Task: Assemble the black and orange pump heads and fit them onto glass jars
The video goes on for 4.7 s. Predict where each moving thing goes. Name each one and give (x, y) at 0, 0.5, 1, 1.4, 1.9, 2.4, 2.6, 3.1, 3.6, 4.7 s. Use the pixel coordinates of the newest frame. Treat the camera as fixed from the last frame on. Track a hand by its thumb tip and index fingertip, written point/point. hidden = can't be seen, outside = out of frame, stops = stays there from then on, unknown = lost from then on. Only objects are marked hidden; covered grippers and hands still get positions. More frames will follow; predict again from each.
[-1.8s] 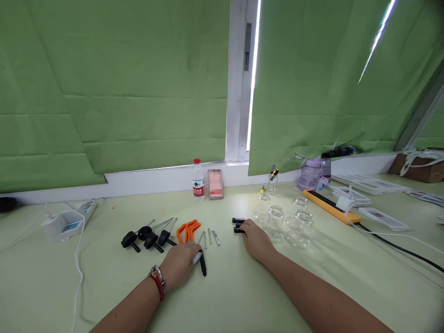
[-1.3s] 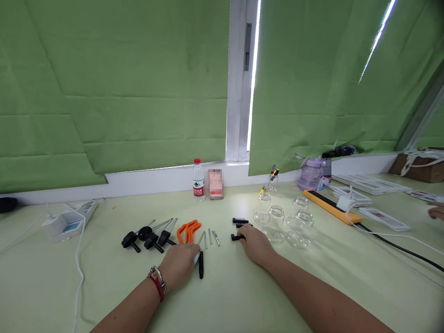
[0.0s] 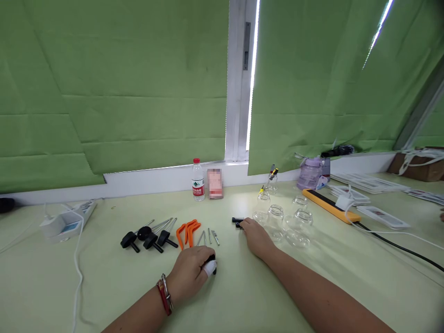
right hand: (248, 231)/(240, 230) (244, 236)/(237, 240) (234, 253)/(224, 257) (237, 242)/(229, 243) (238, 242)/(231, 243) (237, 243)/(231, 243) (237, 243)/(231, 243) (237, 242)/(231, 243) (238, 239)/(233, 238) (234, 246)/(232, 251)

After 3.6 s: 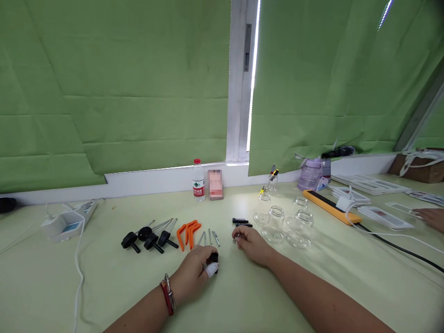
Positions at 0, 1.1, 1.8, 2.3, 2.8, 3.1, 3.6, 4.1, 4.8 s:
small metal spring: (235, 240) hidden hidden (222, 247) (219, 251) hidden hidden hidden hidden
right hand: (239, 240)/(233, 239) (235, 247)/(232, 252) (234, 247)/(232, 253) (225, 249)/(221, 254) (222, 254)/(218, 260) (222, 253)/(219, 260) (222, 254)/(219, 261) (237, 244)/(233, 239) (231, 246)/(222, 242)

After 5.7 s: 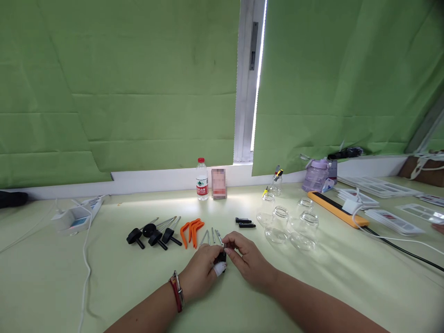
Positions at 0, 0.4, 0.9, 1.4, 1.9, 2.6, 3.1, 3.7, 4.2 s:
black plastic pump head: hidden hidden hidden hidden (204, 260) (217, 269) (213, 268) (209, 268) (207, 268)
black plastic pump head: (221, 259) (221, 259) (221, 260) (220, 259) (225, 259) (223, 266) (217, 264) (213, 263) (211, 263)
black plastic pump head: (247, 226) (247, 226) (247, 226) (247, 226) (247, 226) (247, 226) (247, 226) (242, 228) (241, 242)
left hand: (222, 263)/(222, 265) (222, 263)/(224, 264) (224, 263)/(225, 265) (225, 263)/(227, 265) (219, 280)/(216, 248) (232, 286)/(223, 256) (229, 283)/(216, 263) (222, 278)/(211, 263) (222, 277)/(210, 262)
right hand: (229, 250)/(223, 247) (229, 252)/(222, 251) (228, 255)/(221, 255) (229, 261)/(224, 263) (229, 253)/(227, 249) (224, 255)/(224, 254) (232, 249)/(228, 247) (250, 234)/(240, 230) (244, 244)/(235, 242)

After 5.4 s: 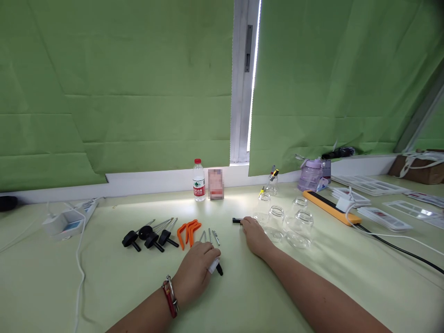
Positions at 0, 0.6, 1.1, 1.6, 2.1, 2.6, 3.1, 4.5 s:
black plastic pump head: (219, 267) (218, 271) (217, 267) (217, 266) (217, 265) (221, 269) (217, 265) (224, 306)
left hand: (212, 261)/(222, 260) (217, 263)/(224, 257) (217, 264)/(223, 252) (218, 265)/(223, 252) (217, 268)/(223, 260) (221, 267)/(227, 261) (220, 272)/(220, 265) (222, 310)/(235, 310)
right hand: (247, 229)/(239, 226) (243, 236)/(233, 235) (234, 253)/(221, 252) (236, 244)/(227, 243) (237, 247)/(232, 245) stops

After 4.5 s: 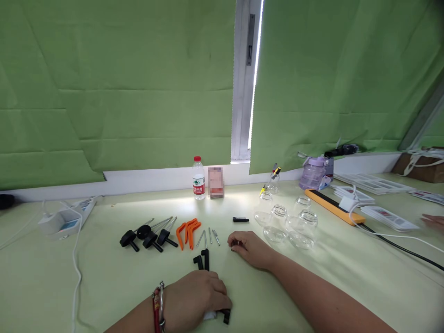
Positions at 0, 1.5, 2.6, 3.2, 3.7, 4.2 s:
black plastic pump head: (225, 314) (222, 279) (221, 272) stops
left hand: (223, 315)/(236, 316) (224, 285)/(227, 281) (227, 273)/(218, 279) stops
right hand: (237, 248)/(230, 247) (238, 239)/(231, 234) (232, 249)/(230, 254) (224, 258)/(220, 262) (225, 259)/(220, 263) (236, 241)/(232, 238)

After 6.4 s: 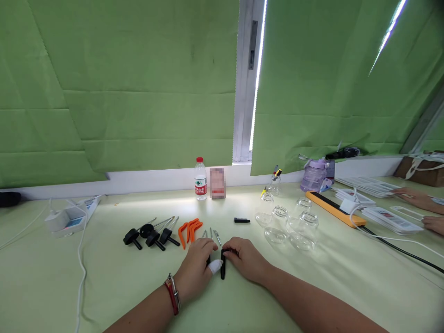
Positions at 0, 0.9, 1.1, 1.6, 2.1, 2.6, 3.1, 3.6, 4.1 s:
black plastic pump head: (223, 264) (226, 268) (224, 269) (222, 265) (219, 264) (223, 264) (226, 271) (218, 268) (212, 267)
left hand: (217, 261)/(220, 253) (217, 268)/(220, 260) (214, 269)/(219, 261) (222, 286)/(223, 258) (222, 289)/(224, 252) (220, 284)/(223, 262) (222, 282)/(225, 259) (227, 290)/(227, 246) (229, 283)/(224, 257)
right hand: (227, 253)/(221, 252) (227, 269)/(231, 272) (226, 279)/(231, 275) (227, 265)/(227, 271) (229, 262)/(225, 265) (231, 255)/(226, 254) (225, 257)/(222, 256) (219, 259)/(222, 256) (240, 235)/(233, 230)

